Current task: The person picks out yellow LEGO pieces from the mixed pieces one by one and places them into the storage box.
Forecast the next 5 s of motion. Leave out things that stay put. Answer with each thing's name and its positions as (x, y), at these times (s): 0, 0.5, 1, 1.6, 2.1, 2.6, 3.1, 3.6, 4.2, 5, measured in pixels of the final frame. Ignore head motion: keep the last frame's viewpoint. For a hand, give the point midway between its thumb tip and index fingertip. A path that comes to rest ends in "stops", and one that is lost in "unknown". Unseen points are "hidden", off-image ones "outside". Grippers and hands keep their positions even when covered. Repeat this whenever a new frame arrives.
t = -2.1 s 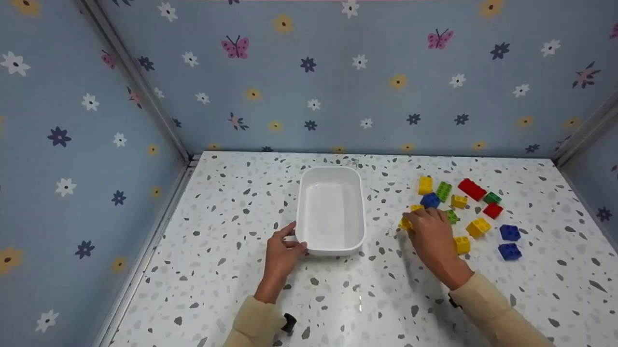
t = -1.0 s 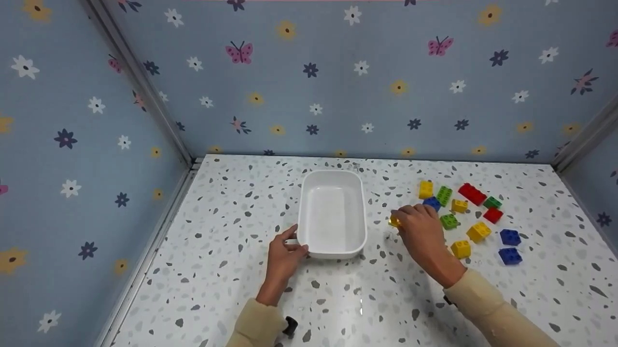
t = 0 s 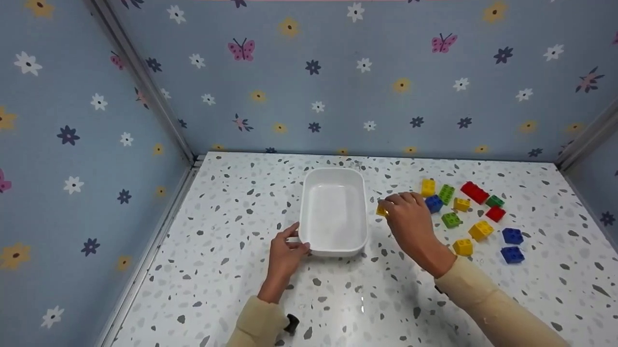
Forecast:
yellow rectangular LEGO brick: (382, 210) (375, 210) (364, 211) (354, 213) (346, 214) (339, 215) (333, 218) (328, 222) (325, 227) (321, 239)
right hand: (375, 204) (368, 204) (358, 206) (349, 206) (343, 206) (335, 207) (328, 211) (323, 213) (318, 220) (313, 231)

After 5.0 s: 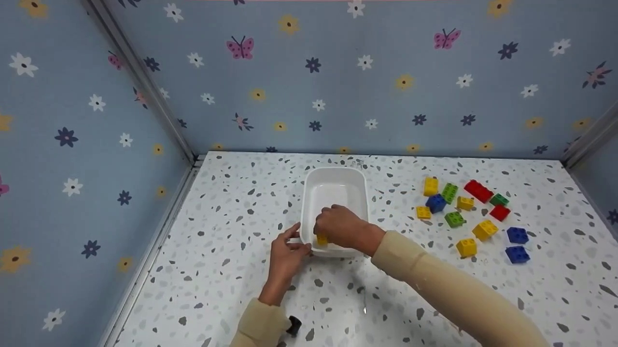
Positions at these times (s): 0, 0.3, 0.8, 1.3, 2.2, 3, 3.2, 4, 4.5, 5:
right hand: (314, 231) (315, 232) (314, 233) (313, 233) (314, 233) (329, 225) (334, 221) (355, 215) (365, 214) (382, 213)

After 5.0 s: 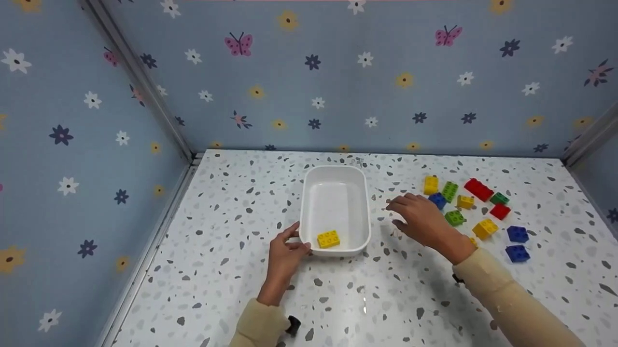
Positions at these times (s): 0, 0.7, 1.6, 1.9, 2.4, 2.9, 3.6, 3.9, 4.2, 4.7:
right hand: (382, 212) (400, 212) (409, 211) (413, 211) (416, 211) (415, 211) (415, 211) (415, 211) stops

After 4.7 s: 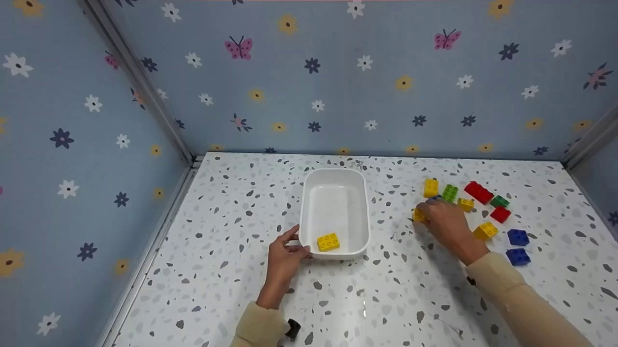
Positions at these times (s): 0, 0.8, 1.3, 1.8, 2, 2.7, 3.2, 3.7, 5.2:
small yellow square LEGO brick: (419, 215) (409, 209) (405, 208) (398, 207) (396, 207) (385, 205) (378, 203) (370, 204) (342, 215)
right hand: (412, 210) (402, 205) (398, 203) (393, 202) (389, 203) (378, 200) (372, 199) (364, 200) (339, 209)

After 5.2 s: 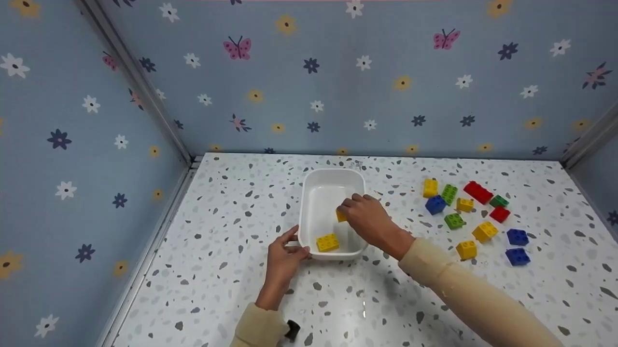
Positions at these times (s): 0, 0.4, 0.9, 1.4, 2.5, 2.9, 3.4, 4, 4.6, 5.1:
small yellow square LEGO brick: (342, 215) (336, 217) (332, 219) (329, 221) (323, 223) stops
right hand: (338, 209) (332, 211) (327, 214) (325, 215) (317, 217) (314, 217) (315, 218) (311, 221) (313, 216) (323, 209)

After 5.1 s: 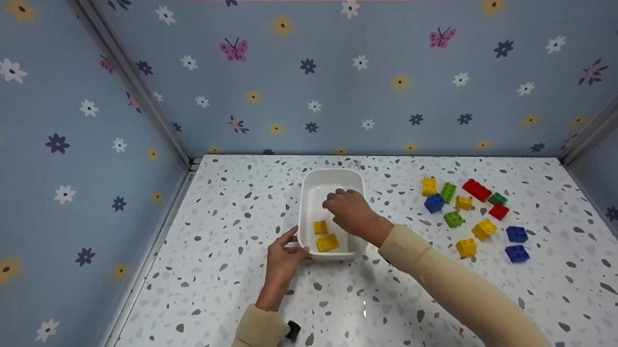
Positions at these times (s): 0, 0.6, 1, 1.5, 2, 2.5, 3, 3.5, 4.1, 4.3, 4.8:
right hand: (323, 209) (338, 200) (350, 193) (370, 185) (390, 187) (404, 193) (412, 199) (421, 208) (435, 217) (439, 221) (446, 227)

